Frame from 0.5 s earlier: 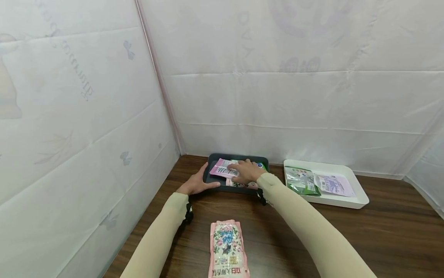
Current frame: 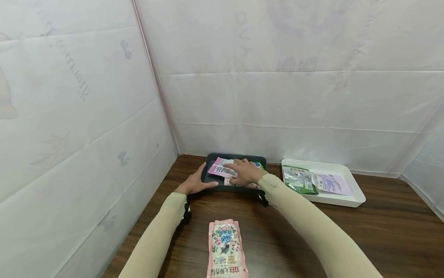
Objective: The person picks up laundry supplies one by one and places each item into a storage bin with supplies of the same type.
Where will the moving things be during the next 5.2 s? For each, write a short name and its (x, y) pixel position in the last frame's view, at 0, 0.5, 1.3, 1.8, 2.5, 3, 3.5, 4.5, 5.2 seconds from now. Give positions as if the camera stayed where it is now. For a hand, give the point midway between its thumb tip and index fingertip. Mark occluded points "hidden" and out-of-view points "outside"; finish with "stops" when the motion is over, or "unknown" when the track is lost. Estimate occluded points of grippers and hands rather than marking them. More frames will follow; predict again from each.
right hand: (221, 174) (221, 176) (220, 188) (218, 199) (216, 214) (211, 228) (207, 239) (207, 248) (207, 250)

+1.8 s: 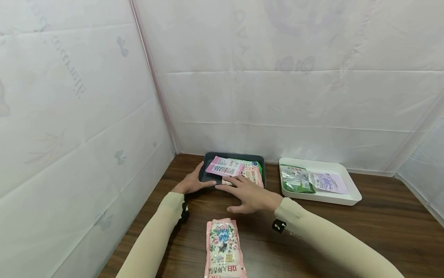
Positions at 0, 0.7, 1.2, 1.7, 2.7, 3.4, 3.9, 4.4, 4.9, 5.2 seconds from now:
right hand: (216, 199) (214, 213) (209, 227) (205, 239) (205, 248) (205, 250) (204, 250) (204, 250) (205, 250) (208, 246)

